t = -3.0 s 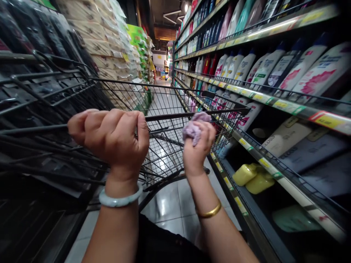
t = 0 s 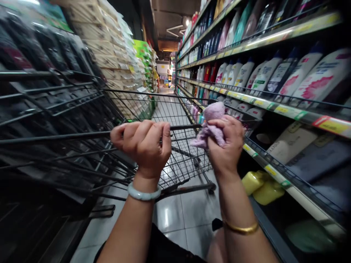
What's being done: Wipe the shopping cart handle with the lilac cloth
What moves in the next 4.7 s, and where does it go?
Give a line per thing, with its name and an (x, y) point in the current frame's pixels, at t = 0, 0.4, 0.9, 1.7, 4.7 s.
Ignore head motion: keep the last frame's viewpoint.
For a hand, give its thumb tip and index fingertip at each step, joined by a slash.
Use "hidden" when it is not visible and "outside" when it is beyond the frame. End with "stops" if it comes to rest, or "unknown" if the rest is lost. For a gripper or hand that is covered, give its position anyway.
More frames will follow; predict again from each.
black wire shopping cart: (165, 150) (164, 141) (148, 134) (184, 145) (185, 143)
lilac cloth: (211, 126) (198, 125) (195, 132) (254, 144) (240, 156)
left hand: (168, 129)/(170, 130) (156, 120)/(155, 129) (190, 126)/(194, 118) (191, 125)/(186, 126) (193, 128)/(192, 117)
right hand: (213, 134)/(210, 124) (199, 139)/(194, 129) (194, 142)/(188, 136) (253, 145)/(261, 138) (237, 155)/(242, 150)

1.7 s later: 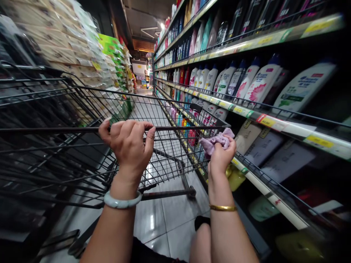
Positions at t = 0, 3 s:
lilac cloth: (217, 142) (210, 153)
left hand: (154, 128)/(151, 130) (158, 132)/(157, 120)
right hand: (216, 143)/(221, 136) (207, 153)/(211, 147)

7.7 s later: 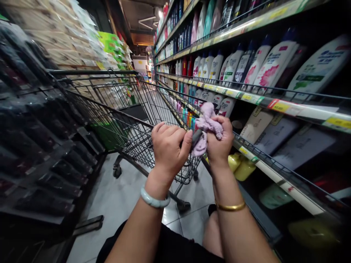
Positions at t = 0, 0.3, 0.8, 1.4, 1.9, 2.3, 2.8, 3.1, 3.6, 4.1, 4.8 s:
black wire shopping cart: (143, 124) (141, 121) (146, 117) (149, 119) (149, 119) (152, 119) (154, 119) (152, 121) (157, 120) (154, 119) (144, 121)
lilac cloth: (207, 126) (194, 131) (184, 129) (193, 141) (182, 150) (188, 148) (175, 156) (168, 154) hidden hidden (147, 174)
left hand: (191, 132)/(186, 143) (184, 130)/(179, 143) (172, 130)/(165, 146) (165, 129)/(157, 146) (158, 125)/(152, 143) (165, 126)/(156, 141) (153, 124)/(146, 138) (154, 124)/(151, 135) (170, 131)/(170, 127) (159, 129)/(159, 129) (149, 130)/(151, 131)
right hand: (209, 132)/(210, 124) (198, 136)/(200, 128) (186, 137)/(188, 128) (195, 142)/(199, 137) (186, 152)/(187, 145) (191, 149)/(191, 143) (175, 155)/(173, 153) (168, 155)/(165, 154) (154, 168)/(151, 166) (145, 173)/(140, 170) (152, 171)/(149, 168)

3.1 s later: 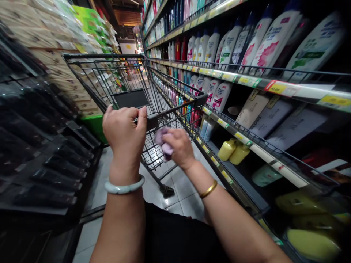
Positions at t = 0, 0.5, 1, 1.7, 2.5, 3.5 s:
black wire shopping cart: (143, 106) (148, 105) (145, 105) (134, 107) (134, 106) (130, 109)
lilac cloth: (163, 141) hidden hidden (143, 162) (165, 147) (169, 135)
left hand: (145, 108)/(143, 122) (163, 116)/(163, 112) (151, 115)/(152, 116) (140, 117)/(143, 118) (139, 117)/(142, 118) (134, 118)/(143, 119)
right hand: (163, 142)/(160, 141) (150, 156)/(147, 155) (141, 161)/(136, 159) (148, 160)/(145, 157) (161, 142)/(157, 138) (171, 140)/(169, 134)

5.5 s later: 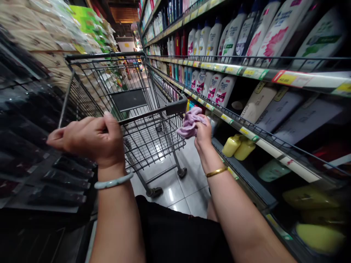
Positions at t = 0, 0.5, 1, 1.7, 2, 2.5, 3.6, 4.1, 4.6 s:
black wire shopping cart: (134, 113) (115, 107) (121, 107) (127, 106) (136, 102) (133, 106) (103, 117) (115, 115) (112, 113)
lilac cloth: (191, 122) (177, 132) (174, 122) (168, 135) (166, 133) (165, 115) hidden (169, 137) (159, 152)
left hand: (109, 116)/(114, 133) (153, 114)/(152, 114) (151, 112)/(151, 119) (124, 127)/(122, 146) (165, 113)/(155, 120) (164, 119)/(153, 116) (157, 133)/(154, 118) (154, 135)/(150, 119) (149, 124)/(146, 112)
right hand: (194, 123)/(195, 118) (180, 128)/(179, 122) (180, 122)/(180, 112) (170, 132)/(168, 124) (169, 129)/(168, 120) (162, 125)/(162, 114) unknown

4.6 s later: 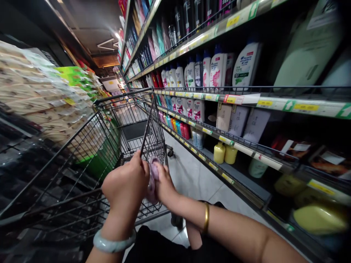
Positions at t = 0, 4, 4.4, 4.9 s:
black wire shopping cart: (110, 161) (135, 152) (135, 152) (131, 145)
lilac cloth: (152, 179) hidden (145, 169) (141, 178)
left hand: (139, 161)/(135, 151) (96, 187)/(98, 173) (81, 194)/(89, 182) (125, 153)/(112, 147)

